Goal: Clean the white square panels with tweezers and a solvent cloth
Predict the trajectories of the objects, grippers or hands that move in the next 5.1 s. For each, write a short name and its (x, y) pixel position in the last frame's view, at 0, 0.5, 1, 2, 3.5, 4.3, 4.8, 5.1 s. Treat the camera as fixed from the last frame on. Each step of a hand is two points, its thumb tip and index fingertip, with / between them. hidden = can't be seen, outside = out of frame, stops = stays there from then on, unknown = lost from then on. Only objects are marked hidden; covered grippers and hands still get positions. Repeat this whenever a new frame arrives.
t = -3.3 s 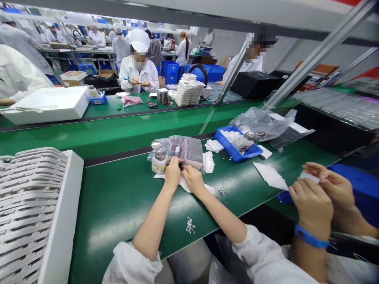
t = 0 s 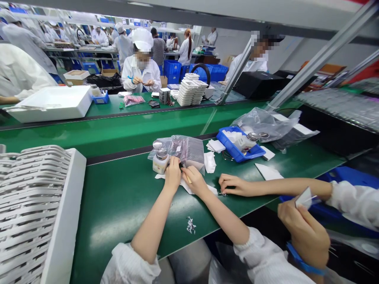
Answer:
small metal tool with yellow handle: (187, 177) (186, 176) (186, 175) (187, 176) hidden (209, 186) (215, 190) (207, 184)
left hand: (184, 163)/(181, 159) (184, 163)/(180, 159) (184, 163)/(180, 159) (183, 163)/(179, 159) (186, 166)/(183, 162) (191, 179)/(188, 173) stops
right hand: (179, 175)/(179, 169) (179, 175)/(178, 168) (178, 174)/(179, 168) (179, 174)/(179, 167) (172, 159)/(172, 153) (198, 172)/(202, 179) (204, 181)/(207, 181) (195, 176)/(201, 178)

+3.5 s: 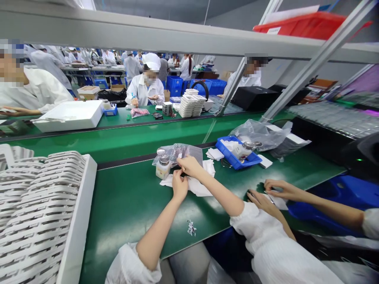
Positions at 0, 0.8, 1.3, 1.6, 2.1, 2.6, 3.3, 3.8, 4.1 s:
small metal tool with yellow handle: hidden (208, 188) (213, 192) (206, 187) (207, 189) (208, 198) (208, 201) (211, 202) (202, 200)
clear plastic bag of stacked panels: (182, 156) (185, 163) (185, 164) (184, 163) (185, 162) (180, 164) stops
left hand: (188, 172)/(185, 169) (192, 182)/(190, 177) (192, 183)/(189, 177) (191, 183)/(188, 177) (190, 186)/(190, 180) (188, 188)/(187, 181) (186, 186)/(185, 180) stops
right hand: (175, 165)/(175, 160) (198, 175)/(201, 183) (203, 184)/(206, 184) (195, 179)/(201, 181) (196, 178)/(202, 183) (207, 188)/(198, 191) (199, 192)/(198, 191) (203, 190)/(196, 193) (196, 190)/(191, 191)

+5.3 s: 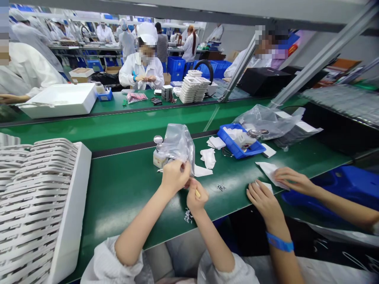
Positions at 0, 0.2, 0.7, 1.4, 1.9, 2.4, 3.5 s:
small metal tool with yellow handle: (197, 192) (198, 192) (197, 192) (195, 193) (198, 198) (226, 190) hidden
clear plastic bag of stacked panels: (179, 150) (180, 149) (181, 150) (180, 150) (179, 157) (177, 158) (175, 160)
left hand: (189, 165)/(184, 165) (193, 164)/(187, 164) (196, 162)/(187, 168) (197, 161)/(191, 165) (198, 155)/(191, 165) (194, 182)/(179, 184) (189, 184)/(185, 187)
right hand: (194, 181)/(186, 180) (195, 180)/(187, 180) (194, 179)/(185, 183) (190, 181)/(185, 189) (192, 185)/(184, 191) (234, 188)/(220, 187) (194, 175)/(194, 170)

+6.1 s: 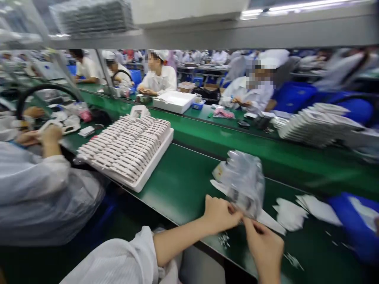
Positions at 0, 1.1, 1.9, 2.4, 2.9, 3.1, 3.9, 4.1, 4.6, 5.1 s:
clear plastic bag of stacked panels: (243, 183) (242, 175) (245, 172) (244, 172) (241, 175) (241, 173) (243, 172) (241, 170) (243, 171) (247, 168)
left hand: (241, 214)/(233, 215) (246, 209)/(244, 201) (243, 204)/(244, 200) (244, 203)/(244, 199) (239, 196)/(236, 191) (242, 200)/(238, 196) (244, 199)/(243, 192) (242, 192)/(239, 185) (241, 194)/(238, 186) (248, 202)/(253, 201)
right hand: (245, 216)/(244, 225) (249, 209)/(245, 220) (246, 200)/(251, 204) (245, 202)/(242, 205) (251, 206)/(245, 209) (248, 205)/(245, 209) (254, 204)/(247, 212) (256, 205)/(247, 211) (248, 207)/(238, 210) (284, 230)/(273, 224)

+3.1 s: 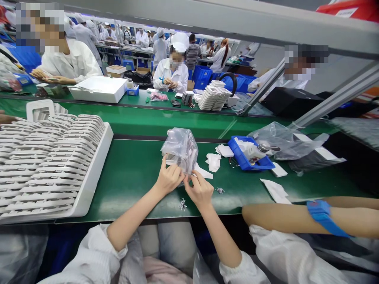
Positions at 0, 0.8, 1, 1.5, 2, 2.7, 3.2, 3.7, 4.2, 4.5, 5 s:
small metal tool with yellow handle: hidden hidden hidden hidden (211, 195) (215, 178) (220, 177) (217, 174) (213, 175) (210, 173) (214, 180)
clear plastic bag of stacked panels: (180, 151) (181, 149) (179, 149) (181, 149) stops
left hand: (186, 173)/(182, 171) (187, 171)/(186, 166) (185, 166)/(182, 161) (184, 168)/(181, 162) (189, 172)/(192, 170) (193, 177)/(193, 175) (186, 188)/(190, 168) (188, 190)/(189, 164) (188, 191)/(191, 166) (189, 189)/(189, 165) (189, 188)/(191, 164)
right hand: (190, 175)/(189, 178) (193, 172)/(191, 180) (194, 172)/(191, 179) (190, 176)/(186, 182) (212, 180)/(207, 179) (208, 170)/(210, 177) (217, 167)/(216, 182) (208, 168)/(215, 173) (207, 169)/(213, 173) (204, 167)/(210, 171) (210, 171)/(214, 180)

